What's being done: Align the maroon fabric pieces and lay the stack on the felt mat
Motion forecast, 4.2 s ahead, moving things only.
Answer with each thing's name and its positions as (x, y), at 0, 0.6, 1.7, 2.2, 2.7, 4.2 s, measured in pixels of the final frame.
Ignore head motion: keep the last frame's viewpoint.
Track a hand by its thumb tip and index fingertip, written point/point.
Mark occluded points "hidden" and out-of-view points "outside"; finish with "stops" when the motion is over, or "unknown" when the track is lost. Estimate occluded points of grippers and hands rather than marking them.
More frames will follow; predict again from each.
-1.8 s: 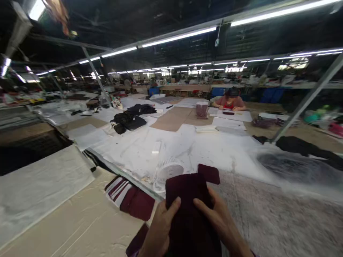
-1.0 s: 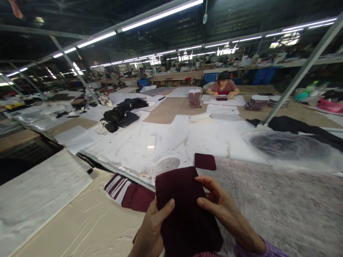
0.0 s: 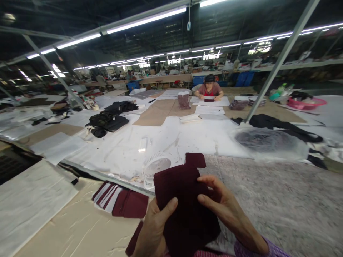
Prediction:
stack of maroon fabric pieces: (185, 207) (237, 212) (252, 213) (242, 207) (238, 206) (234, 208)
left hand: (178, 195)/(177, 180) (236, 204)/(229, 182) (253, 201)/(249, 185) (239, 197)/(239, 181) (239, 197)/(236, 182) (234, 194)/(233, 183)
right hand: (198, 194)/(198, 185) (264, 210)/(257, 193) (274, 214)/(277, 224) (265, 206)/(260, 193) (254, 199)/(244, 189) (250, 194)/(248, 177)

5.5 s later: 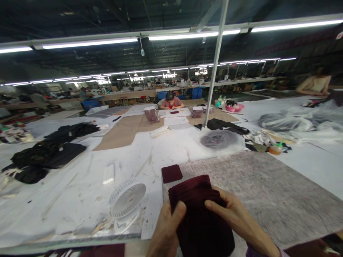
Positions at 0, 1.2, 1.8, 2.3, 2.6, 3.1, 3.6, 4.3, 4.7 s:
stack of maroon fabric pieces: (200, 217) (200, 219) (201, 217) (204, 218) (204, 218) (208, 224) (204, 217) (204, 216) (200, 215)
left hand: (183, 198)/(191, 189) (170, 187)/(184, 181) (170, 189)/(183, 180) (174, 197)/(183, 186) (196, 212)/(189, 190) (200, 217)/(195, 195) (182, 194)/(184, 181) (175, 195)/(179, 179) (191, 205)/(180, 184)
right hand: (205, 202)/(196, 192) (204, 204)/(196, 197) (204, 204)/(195, 195) (207, 204)/(198, 196) (208, 206)/(200, 199) (214, 202)/(209, 188) (209, 203)/(200, 194) (209, 201)/(200, 193) (204, 194)/(202, 186)

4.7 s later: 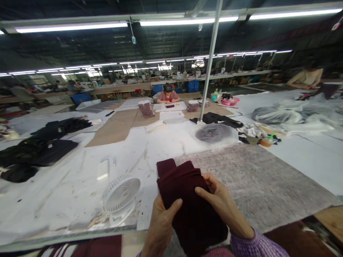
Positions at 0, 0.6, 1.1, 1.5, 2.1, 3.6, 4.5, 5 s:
stack of maroon fabric pieces: (191, 207) (199, 186) (181, 168) (171, 165) stops
left hand: (182, 198)/(173, 178) (153, 188)/(152, 185) (151, 189)/(148, 182) stops
right hand: (196, 187)/(194, 179) (197, 177)/(198, 177) (175, 161)/(178, 164) (166, 160)/(168, 161) (167, 160)/(168, 161) (167, 159)/(164, 157) (169, 166)/(167, 168) (170, 161)/(166, 161)

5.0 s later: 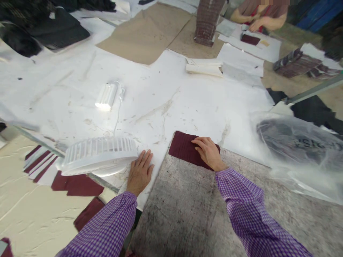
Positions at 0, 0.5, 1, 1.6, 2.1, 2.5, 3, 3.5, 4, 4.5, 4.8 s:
right hand: (196, 146)/(191, 142) (193, 142)/(188, 136) (193, 142)/(187, 136) (192, 143)/(193, 141) (192, 141)/(187, 136) (192, 142)/(187, 136) (191, 143)/(192, 142) (201, 144)/(204, 141) (206, 145)/(215, 147) (207, 145)/(210, 148) (207, 146)/(212, 148)

